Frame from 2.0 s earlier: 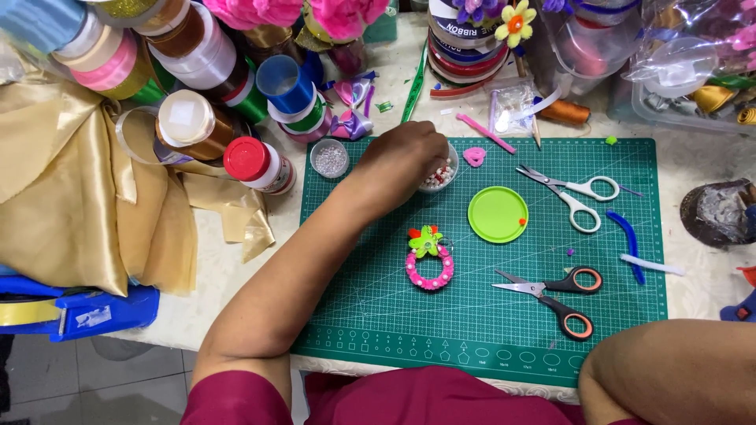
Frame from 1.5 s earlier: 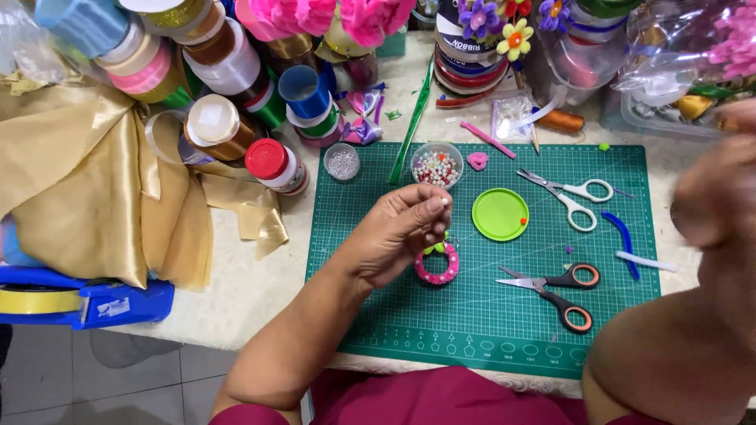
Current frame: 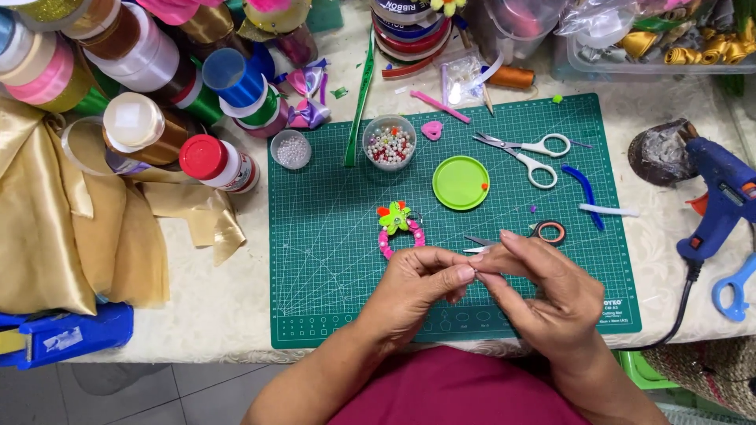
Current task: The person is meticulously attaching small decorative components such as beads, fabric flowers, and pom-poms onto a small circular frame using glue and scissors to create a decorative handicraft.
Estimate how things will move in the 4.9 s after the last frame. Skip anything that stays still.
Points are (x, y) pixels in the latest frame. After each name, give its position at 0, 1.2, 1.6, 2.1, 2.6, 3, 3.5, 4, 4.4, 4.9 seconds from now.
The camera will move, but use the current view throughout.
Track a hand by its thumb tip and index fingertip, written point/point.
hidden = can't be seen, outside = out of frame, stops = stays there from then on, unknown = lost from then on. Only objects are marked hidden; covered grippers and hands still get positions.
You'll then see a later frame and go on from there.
blue hot glue gun: (723, 189) (691, 246) (530, 282) (493, 284) (495, 282) (496, 282) (496, 282) (490, 280) (549, 231) (687, 184)
small white pearl bead: (475, 272) (386, 254) (408, 255) (414, 258) (416, 258) (417, 258) (417, 259) (413, 258) (351, 234) (338, 232)
left hand: (472, 272)/(476, 269) (384, 257)/(386, 252) (406, 257)/(405, 254) (413, 260)/(412, 256) (415, 261)/(414, 257) (416, 260)/(414, 256) (416, 260)/(415, 256) (411, 260)/(410, 256) (352, 236)/(352, 237) (337, 236)/(337, 230)
right hand: (481, 270)/(503, 234) (714, 226)/(678, 237) (538, 310)/(541, 294) (509, 312)/(512, 288) (510, 313)/(520, 282) (513, 311)/(523, 282) (513, 311)/(521, 285) (510, 307)/(514, 293) (594, 261)/(592, 226) (712, 204)/(686, 219)

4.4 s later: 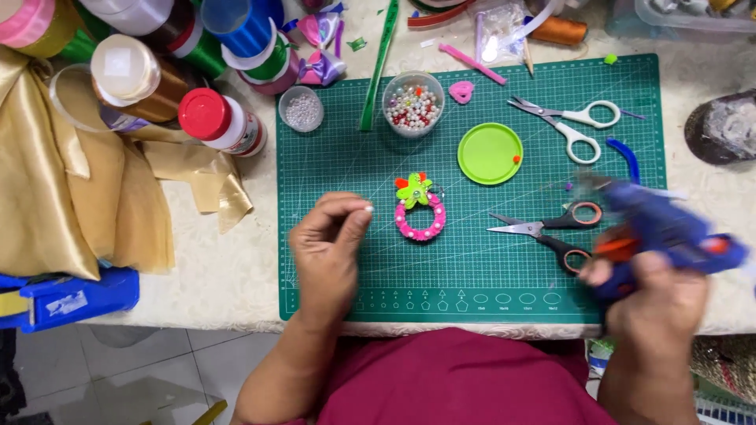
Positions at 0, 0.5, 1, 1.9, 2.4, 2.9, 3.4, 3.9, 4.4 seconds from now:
pink ring ornament with green flower: (419, 210) (419, 210) (419, 210) (420, 222) (428, 224) (436, 212) stops
blue hot glue gun: (661, 230) outside (724, 238) stops
small white pearl bead: (369, 208) (353, 204) (368, 188) (405, 184) (412, 196) hidden hidden hidden hidden
left hand: (369, 210)/(369, 211) (351, 208)/(353, 202) (367, 193)/(369, 188) (404, 184)/(407, 180) (413, 200)/(414, 195) (423, 212)/(420, 207) (420, 206)/(418, 203) stops
right hand: (642, 250)/(639, 208) outside/(736, 204) unknown

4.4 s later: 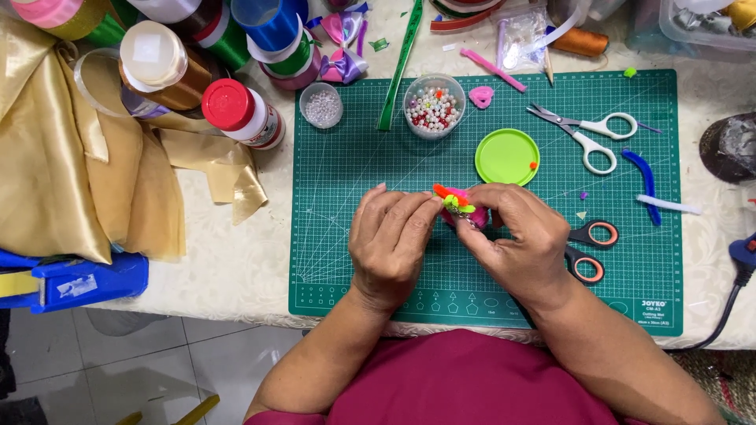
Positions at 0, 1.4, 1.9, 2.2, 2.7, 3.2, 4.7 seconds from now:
pink ring ornament with green flower: (462, 209) (438, 218) (437, 216) (440, 217) (440, 217) (438, 218) (443, 228)
left hand: (440, 202)/(440, 198) (442, 213)/(419, 160) (457, 220)/(434, 164) (459, 222)/(438, 167) (455, 221)/(439, 169) stops
right hand: (456, 208)/(464, 202) (457, 207)/(469, 182) (457, 207)/(473, 178) (454, 208)/(470, 181) (455, 208)/(466, 187) (456, 209)/(462, 187) (471, 193)/(463, 185)

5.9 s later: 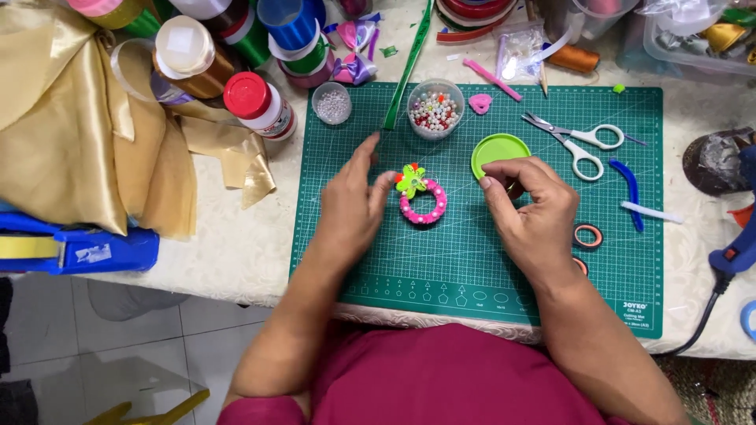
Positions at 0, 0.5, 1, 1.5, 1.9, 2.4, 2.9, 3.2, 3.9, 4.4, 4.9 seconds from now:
small white pearl bead: hidden hidden hidden hidden hidden (464, 185) (472, 192) (471, 192) (470, 198) (468, 199) (433, 210)
left hand: (390, 169)/(375, 135) (423, 103)/(427, 105) (417, 88)/(430, 90) (428, 88)/(431, 101) (440, 87)/(438, 93) (460, 183)/(464, 185) (471, 196)/(474, 194) (468, 192)/(474, 195) (469, 200)/(470, 197) (469, 204)/(469, 200) (436, 209)/(430, 217)
right hand: (489, 175)/(486, 168) (489, 178)/(487, 176) (481, 183)/(480, 179) (480, 184)/(478, 181) (485, 181)/(483, 177) (488, 185)/(492, 171) (478, 192)/(475, 185) (478, 195)/(478, 188) (473, 200)/(473, 193) (473, 199)/(471, 195) (709, 278)/(718, 284)

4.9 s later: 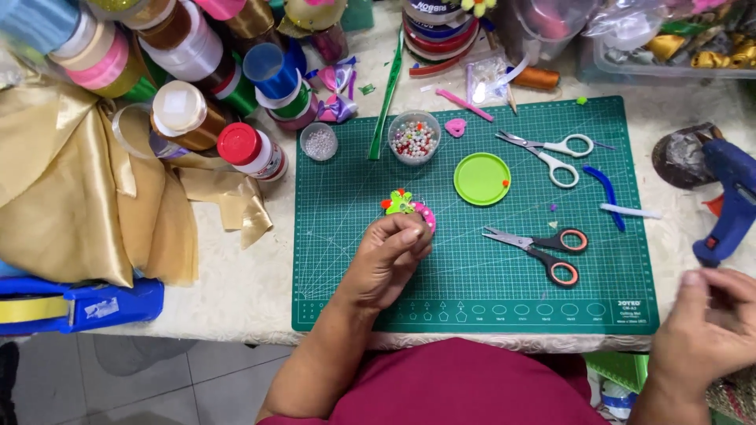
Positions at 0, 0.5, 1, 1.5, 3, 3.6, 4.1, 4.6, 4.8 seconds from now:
blue hot glue gun: (732, 191) (714, 183) (511, 265) (445, 257) (462, 258) (696, 176) (688, 209) (650, 238) (650, 238)
small white pearl bead: (417, 233) (404, 227) (414, 229) (418, 232) (415, 229) (408, 223) (376, 217) (331, 202) (338, 196)
left hand: (419, 231)/(415, 239) (405, 229)/(404, 231) (414, 233)/(410, 227) (420, 233)/(418, 230) (417, 232)/(416, 227) (408, 227)/(406, 220) (374, 219)/(376, 218) (332, 204)/(332, 199) (339, 201)/(340, 197)
right hand: (691, 269)/(700, 274) (710, 205)/(690, 208) (541, 290)/(545, 264) (499, 286)/(503, 278) (509, 287)/(517, 266) (729, 204)/(712, 214) (720, 208)/(725, 200) (676, 249)/(700, 242) (493, 259)/(498, 216)

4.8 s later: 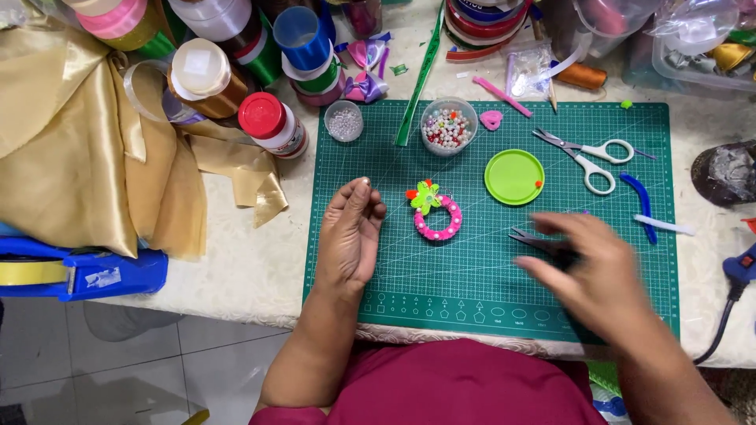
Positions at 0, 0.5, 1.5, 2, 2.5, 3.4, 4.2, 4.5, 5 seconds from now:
pink ring ornament with green flower: (436, 213) (434, 213) (459, 216) (456, 217) (456, 217) (453, 216) (472, 219) (462, 220) (468, 227)
small white pearl bead: (365, 182) (384, 183) (431, 206) hidden hidden hidden hidden hidden hidden
left hand: (365, 187)/(366, 182) (383, 189)/(386, 182) (430, 212)/(431, 209) (433, 204)/(431, 204) (434, 202)/(434, 204) (432, 201)/(435, 201) (454, 217)/(425, 161) (452, 217)/(418, 159) (460, 226)/(433, 163)
right hand: (521, 261)/(532, 218) (434, 242)/(445, 165) (460, 230)/(471, 199) (459, 229)/(465, 205) (456, 228)/(460, 206) (454, 231)/(455, 214) (457, 239)/(499, 188) (469, 237)/(500, 167) (484, 215)/(496, 164)

